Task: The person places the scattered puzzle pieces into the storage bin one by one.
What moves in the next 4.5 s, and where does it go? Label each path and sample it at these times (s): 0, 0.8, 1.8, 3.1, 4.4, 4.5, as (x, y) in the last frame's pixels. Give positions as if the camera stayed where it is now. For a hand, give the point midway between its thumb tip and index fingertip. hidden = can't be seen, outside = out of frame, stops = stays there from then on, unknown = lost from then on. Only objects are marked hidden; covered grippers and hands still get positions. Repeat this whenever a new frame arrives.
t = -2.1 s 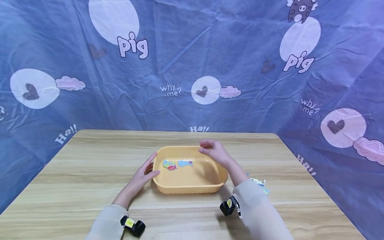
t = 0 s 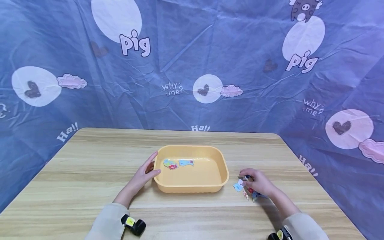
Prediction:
small light blue and white puzzle piece: (239, 185) (239, 185) (237, 183) (236, 179) (237, 173) (237, 172)

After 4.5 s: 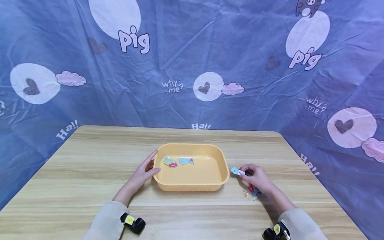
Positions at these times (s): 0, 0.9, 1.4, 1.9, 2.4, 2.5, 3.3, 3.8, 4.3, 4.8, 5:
small light blue and white puzzle piece: (237, 171) (237, 161) (231, 152) (218, 147) (209, 145) (208, 145) (200, 149) (198, 151) (198, 154) stops
right hand: (245, 175) (245, 166) (239, 157) (226, 152) (217, 150) (216, 150) (208, 152) (205, 155) (205, 158) (206, 160) (207, 161)

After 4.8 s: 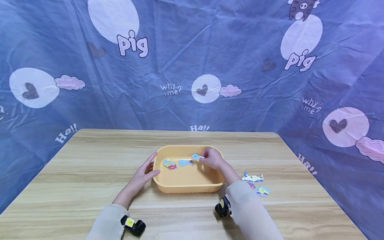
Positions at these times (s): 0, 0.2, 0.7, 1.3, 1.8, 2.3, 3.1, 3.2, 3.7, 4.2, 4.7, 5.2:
small light blue and white puzzle piece: (197, 157) (198, 158) (199, 162) (200, 162) (202, 164) stops
right hand: (205, 161) (206, 162) (207, 164) (207, 162) (205, 157) (207, 153) (222, 151) (226, 151) (242, 156) (259, 167) (265, 180) (265, 183)

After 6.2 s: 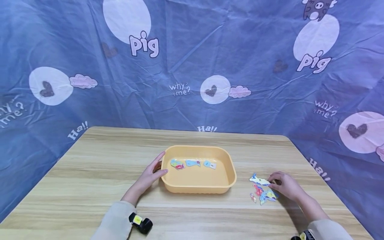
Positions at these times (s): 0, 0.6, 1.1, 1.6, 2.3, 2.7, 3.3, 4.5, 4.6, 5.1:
long white and blue puzzle piece: (260, 180) (260, 179) (260, 177) (262, 176) (262, 172) (258, 174) (257, 169) (243, 156) (241, 155) (233, 150)
right hand: (274, 186) (274, 185) (276, 186) (277, 186) (277, 181) (275, 181) (270, 176) (256, 162) (254, 160) (246, 155)

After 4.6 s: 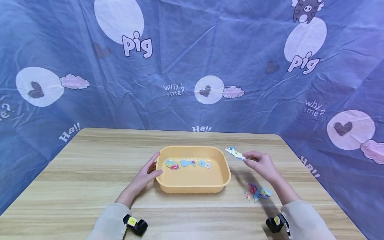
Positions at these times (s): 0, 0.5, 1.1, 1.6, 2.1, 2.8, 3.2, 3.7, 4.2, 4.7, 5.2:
long white and blue puzzle piece: (235, 153) (227, 149) (213, 146) (203, 147) (194, 153) (185, 154) (183, 156) (178, 159) (175, 165) (174, 166) (174, 170)
right hand: (248, 159) (240, 154) (225, 151) (215, 152) (206, 156) (198, 157) (195, 159) (190, 162) (187, 167) (185, 168) (185, 171)

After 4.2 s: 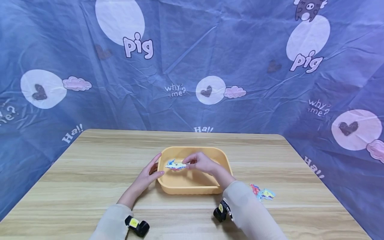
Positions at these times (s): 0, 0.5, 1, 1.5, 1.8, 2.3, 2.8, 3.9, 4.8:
long white and blue puzzle piece: (176, 165) (176, 167) (175, 171) (173, 174) (173, 175) (174, 175) stops
right hand: (188, 167) (187, 168) (186, 171) (184, 174) (184, 175) (184, 176) (184, 177) (184, 175) (183, 169)

